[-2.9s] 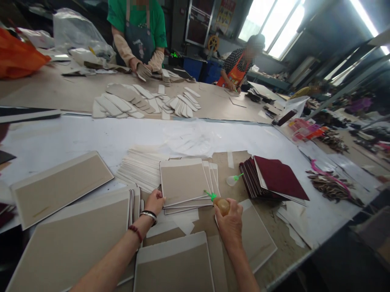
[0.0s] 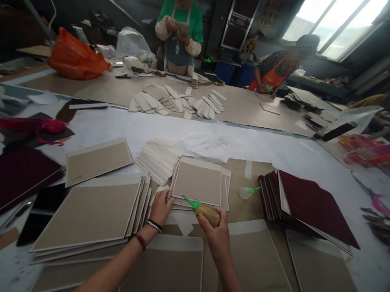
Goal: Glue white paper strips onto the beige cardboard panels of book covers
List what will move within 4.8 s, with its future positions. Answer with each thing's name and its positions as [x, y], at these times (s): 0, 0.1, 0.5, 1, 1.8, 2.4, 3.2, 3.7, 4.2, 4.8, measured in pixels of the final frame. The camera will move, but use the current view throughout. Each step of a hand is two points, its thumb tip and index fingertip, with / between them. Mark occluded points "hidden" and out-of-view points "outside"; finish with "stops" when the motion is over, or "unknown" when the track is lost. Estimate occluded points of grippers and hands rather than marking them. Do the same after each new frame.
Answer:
amber glue bottle with green nozzle: [207, 214] [200, 210] [194, 207] [201, 211] [231, 224] [228, 220] [225, 203] [222, 206] [208, 210] [192, 212]
small beige cardboard panel: [198, 182] [198, 182] [198, 182] [198, 182] [198, 182] [196, 180] [196, 182] [184, 176] [155, 156] [155, 156]
small beige cardboard panel: hidden hidden hidden hidden hidden hidden [176, 191] [176, 191] [176, 191] [181, 183]
left hand: [172, 198]/[171, 192] [171, 199]/[172, 193] [171, 200]/[173, 193] [172, 197]/[172, 192] [172, 196]/[171, 192] [172, 194]/[171, 191] [172, 183]/[172, 184] [154, 173]/[156, 174] [130, 164]/[128, 161] [172, 192]/[170, 193]
right hand: [203, 215]/[212, 209] [196, 211]/[206, 205] [190, 207]/[200, 202] [196, 210]/[206, 205] [226, 220]/[237, 218] [225, 215]/[234, 214] [231, 199]/[233, 199] [228, 201]/[224, 199] [204, 209]/[215, 205] [187, 212]/[198, 205]

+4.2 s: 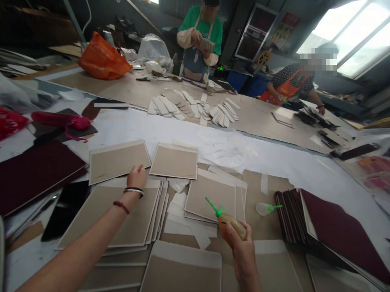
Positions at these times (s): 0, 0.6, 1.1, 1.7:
amber glue bottle with green nozzle: [231, 225] [215, 226] [229, 232] [246, 242]
left hand: [153, 168]/[150, 165] [189, 200]/[186, 201] [189, 200]/[185, 200] [188, 203]/[185, 204]
right hand: [229, 224]/[236, 221] [210, 225]/[220, 219] [224, 231]/[233, 227] [241, 239]/[250, 236]

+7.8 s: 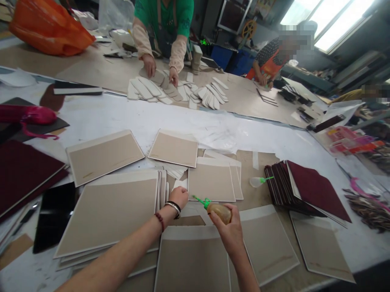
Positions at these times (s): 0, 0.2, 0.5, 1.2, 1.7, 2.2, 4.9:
amber glue bottle with green nozzle: hidden [219, 212] [228, 213] [254, 217] [251, 227] [247, 238] hidden
small beige cardboard panel: [211, 180] [211, 180] [211, 180] [209, 181] [209, 181] [213, 190] outside
left hand: [191, 191]/[188, 192] [192, 191]/[189, 192] [191, 191]/[188, 192] [191, 193]/[188, 195] [193, 192]/[190, 193] [197, 202]/[197, 204] outside

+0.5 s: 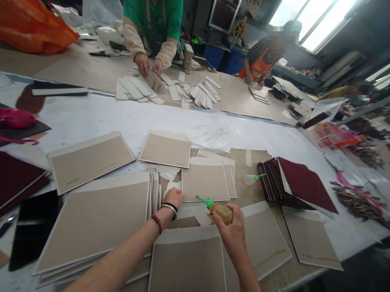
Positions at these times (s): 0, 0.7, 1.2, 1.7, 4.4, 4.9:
amber glue bottle with green nozzle: [221, 213] [247, 214] [244, 225] [240, 236] hidden [222, 225]
small beige cardboard panel: [205, 180] [203, 181] [202, 181] [207, 189] outside outside
left hand: [185, 192]/[181, 193] [185, 194]/[181, 196] [186, 193]/[183, 194] [190, 204]/[190, 205] outside unknown
right hand: [216, 212]/[225, 207] [242, 211]/[251, 209] unknown

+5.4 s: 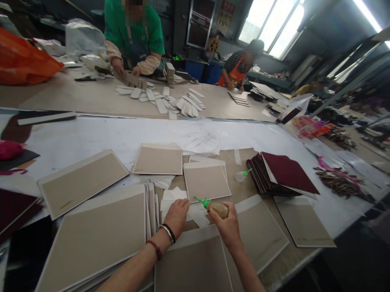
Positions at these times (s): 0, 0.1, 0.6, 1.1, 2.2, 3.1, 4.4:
amber glue bottle with green nozzle: [217, 211] [217, 209] [226, 208] [243, 205] hidden [126, 260] [125, 260]
left hand: [183, 212]/[192, 205] [185, 210]/[193, 203] [184, 211]/[192, 203] [182, 211]/[192, 202] [185, 214]/[194, 203] outside/[39, 286] [43, 289]/outside

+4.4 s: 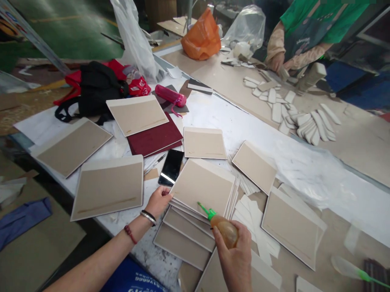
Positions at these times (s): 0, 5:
amber glue bottle with green nozzle: [224, 230] outside
right hand: [217, 228]/[229, 223] [267, 245]/[264, 246]

